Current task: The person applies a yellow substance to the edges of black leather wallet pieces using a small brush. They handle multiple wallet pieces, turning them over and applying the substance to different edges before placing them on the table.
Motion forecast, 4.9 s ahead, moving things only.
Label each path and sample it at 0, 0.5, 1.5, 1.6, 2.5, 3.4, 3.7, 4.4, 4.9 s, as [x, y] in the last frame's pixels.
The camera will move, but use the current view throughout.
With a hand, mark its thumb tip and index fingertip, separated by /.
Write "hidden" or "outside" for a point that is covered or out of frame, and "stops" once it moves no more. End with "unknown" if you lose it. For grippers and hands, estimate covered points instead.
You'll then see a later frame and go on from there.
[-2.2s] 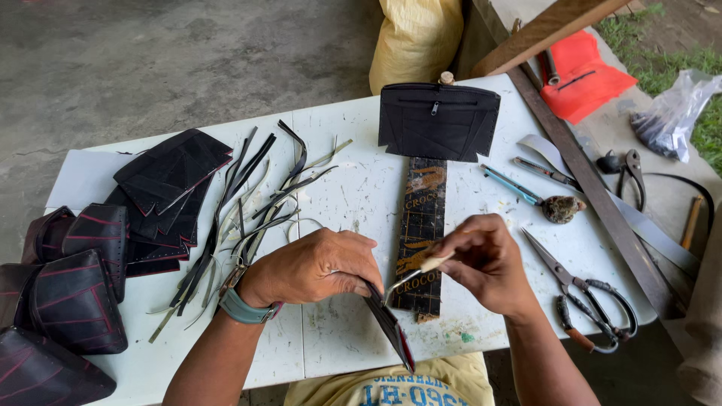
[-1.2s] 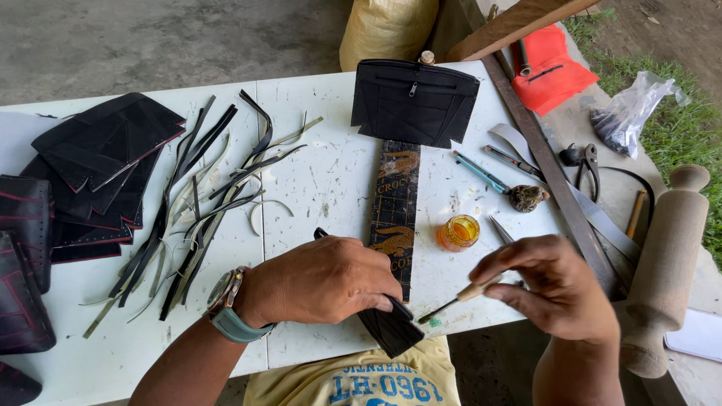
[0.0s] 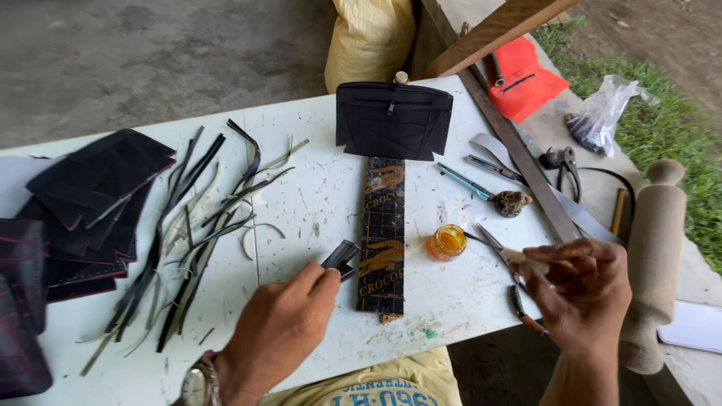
black leather wallet piece with red edge: [338, 259] [342, 262] [336, 273] [336, 271] [341, 294] [352, 303] [351, 300] [365, 303] [320, 249]
small brush with wooden handle: [505, 254] [415, 262] [419, 280] [416, 287] [364, 261] [381, 264] [395, 289] [478, 270] [471, 236]
left hand: [331, 292]/[326, 285] [335, 297]/[331, 297] [341, 311]/[346, 293] [342, 311]/[347, 293] [318, 289]/[325, 279] [329, 297]/[336, 290] [345, 305]/[354, 302] [356, 294]/[364, 288] [295, 266]/[286, 166]
right hand: [526, 263]/[559, 245] [434, 283]/[464, 268] [434, 298]/[453, 302] [428, 304]/[452, 308] [385, 254]/[394, 228] [403, 256]/[422, 232] [421, 283]/[432, 259] [508, 256]/[515, 227] [469, 236]/[476, 214]

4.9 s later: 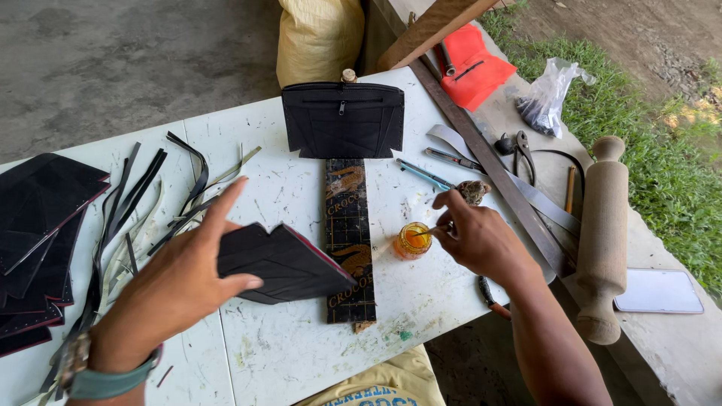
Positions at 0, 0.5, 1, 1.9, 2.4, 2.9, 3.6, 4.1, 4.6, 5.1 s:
black leather wallet piece with red edge: [282, 265] [241, 231] [222, 231] [283, 228] [285, 214] [280, 222] [278, 227] [280, 229] [272, 228] [265, 235]
small brush with wooden handle: [438, 230] [455, 228] [494, 200] [400, 154] [416, 160] [380, 224] [374, 240] [377, 255] [389, 298] [360, 306]
left hand: [256, 287]/[234, 181] [243, 270]/[235, 255] [231, 274]/[224, 244] [302, 271]/[288, 235] [295, 248]/[279, 218] [275, 252]/[290, 233] [275, 262]/[281, 250] [274, 262]/[280, 247] [273, 260]/[277, 235] [267, 263]/[271, 243]
right hand: [436, 230]/[441, 207] [464, 227]/[478, 198] [519, 209]/[547, 189] [412, 167]/[433, 159] [427, 178]/[449, 170] [398, 236]/[424, 209] [394, 247]/[429, 229] [400, 266]/[435, 257] [412, 294]/[431, 268] [382, 292]/[387, 268]

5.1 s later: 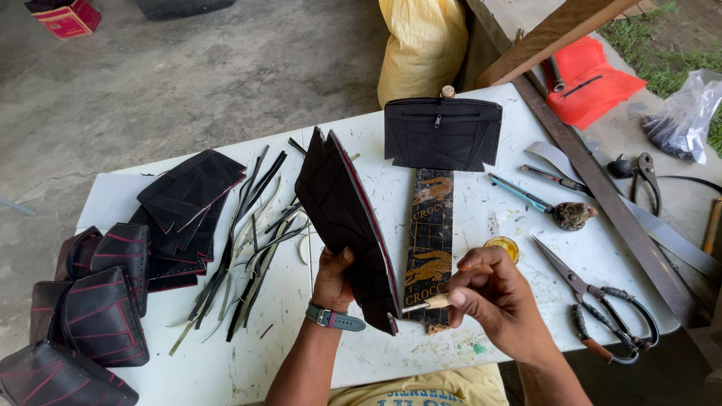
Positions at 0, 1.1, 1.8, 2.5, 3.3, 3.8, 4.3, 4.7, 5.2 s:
black leather wallet piece with red edge: [350, 226] [352, 214] [349, 218] [344, 231] [372, 236] [374, 236] [368, 222] [370, 224] [360, 202]
small brush with wooden handle: [431, 302] [406, 289] [418, 324] [508, 242] [462, 314] [464, 322] [482, 267] [450, 173] [490, 245]
left hand: [349, 251]/[355, 234] [355, 249]/[361, 257] [353, 247]/[361, 231] [344, 267]/[343, 239] [376, 268]/[379, 243] [376, 269]/[377, 245] [370, 257]/[369, 231] [398, 238]/[377, 204] [367, 252]/[365, 223]
right hand: [455, 293]/[463, 270] [429, 296]/[448, 273] [450, 326]/[469, 304] [500, 238]/[509, 221] [490, 315]/[514, 293] [500, 326]/[523, 305] [500, 274]/[514, 260] [461, 193]/[471, 182] [506, 254]/[523, 230]

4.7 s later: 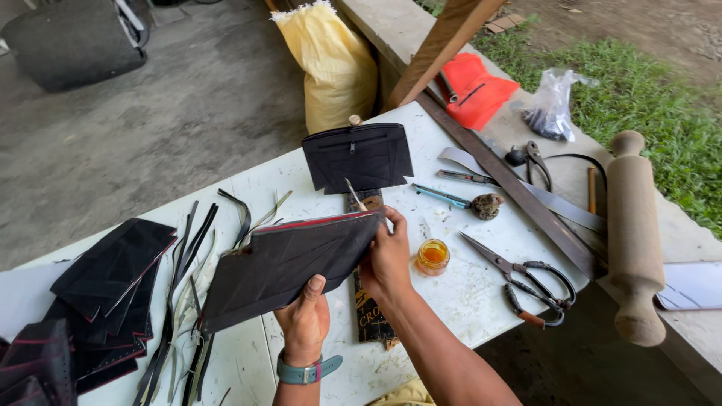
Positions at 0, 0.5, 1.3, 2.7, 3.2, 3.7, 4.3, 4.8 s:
black leather wallet piece with red edge: [291, 268] [283, 247] [270, 253] [267, 250] [291, 257] [295, 258] [275, 259] [273, 272]
small brush with wooden handle: [360, 203] [405, 261] [395, 247] [400, 283] [345, 288] [363, 278] [357, 333] [425, 250]
left hand: [320, 276]/[295, 247] [300, 295]/[294, 267] [299, 292]/[287, 262] [284, 304]/[288, 292] [302, 303]/[310, 286] [303, 302]/[305, 287] [292, 312]/[301, 295] [280, 327]/[281, 293]
right hand: [373, 219]/[381, 207] [419, 266]/[429, 241] [409, 263]/[420, 248] [423, 280]/[434, 241] [364, 300]/[370, 272] [371, 276]/[381, 265] [376, 337]/[382, 305] [421, 256]/[424, 236]

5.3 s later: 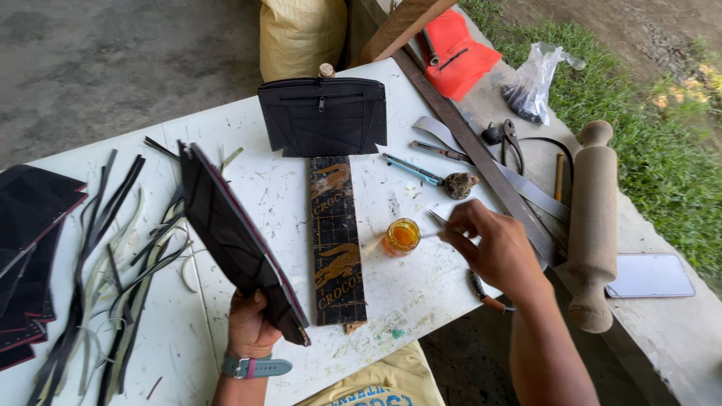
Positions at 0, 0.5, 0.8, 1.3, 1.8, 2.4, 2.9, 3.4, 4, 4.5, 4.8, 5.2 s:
black leather wallet piece with red edge: [239, 239] [288, 230] [282, 230] [286, 233] [291, 232] [283, 227] [274, 228] [278, 232] [280, 228] [293, 234] [298, 244] [313, 259]
small brush with wooden handle: [443, 233] [383, 306] [380, 319] [385, 323] [383, 316] [394, 302] [376, 310] [381, 335] [387, 279] [405, 297] [413, 281] [410, 251]
left hand: [264, 293]/[267, 268] [300, 280]/[301, 252] [294, 280]/[297, 256] [296, 284]/[298, 259] [297, 283]/[298, 255] [295, 277]/[295, 248] [291, 279]/[296, 257] [291, 285]/[295, 263] [293, 279]/[288, 250] [295, 282]/[297, 254] [301, 291]/[305, 258] [308, 304]/[311, 277]
right hand: [444, 237]/[455, 223] [409, 307]/[419, 281] [407, 317]/[423, 297] [413, 329]/[429, 310] [405, 322]/[425, 301] [417, 308]/[439, 298] [405, 317]/[425, 300] [409, 340]/[432, 320] [408, 281]/[425, 270] [423, 303]/[450, 291] [424, 282]/[445, 253] [422, 235]/[439, 215]

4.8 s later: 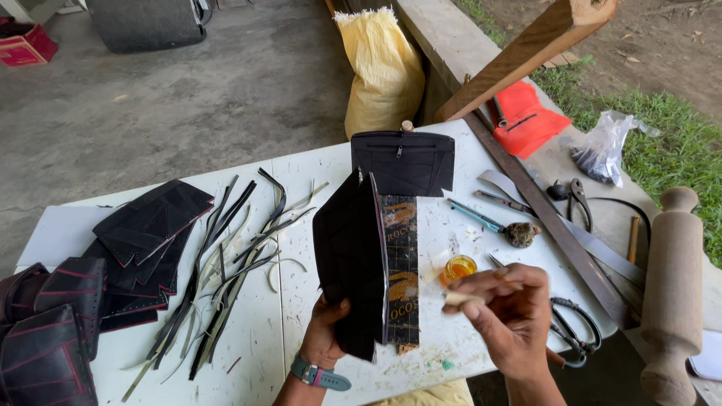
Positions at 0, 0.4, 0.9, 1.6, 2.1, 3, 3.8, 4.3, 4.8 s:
black leather wallet piece with red edge: [352, 262] [361, 280] [298, 287] [350, 288] [271, 276] [348, 277] [323, 272] [364, 294] [362, 296]
small brush with wooden handle: [455, 298] [454, 277] [552, 261] [424, 285] [547, 268] [529, 277] stops
small glass jar of yellow glue: [458, 271] [458, 271] [458, 271] [458, 271] [458, 271] [473, 270] [455, 267] stops
left hand: [349, 304]/[355, 276] [352, 319]/[357, 297] [298, 322]/[298, 303] [345, 316]/[351, 293] [291, 301]/[289, 284] [323, 289]/[316, 265] [310, 293]/[305, 275] [340, 312]/[343, 290] [347, 316]/[347, 290]
right hand: [465, 303]/[487, 278] [466, 266]/[485, 250] [559, 267]/[578, 253] [434, 292]/[453, 281] [553, 274]/[566, 256] [464, 284]/[468, 243] [468, 307]/[464, 269] [438, 343]/[426, 262] [420, 325]/[414, 246]

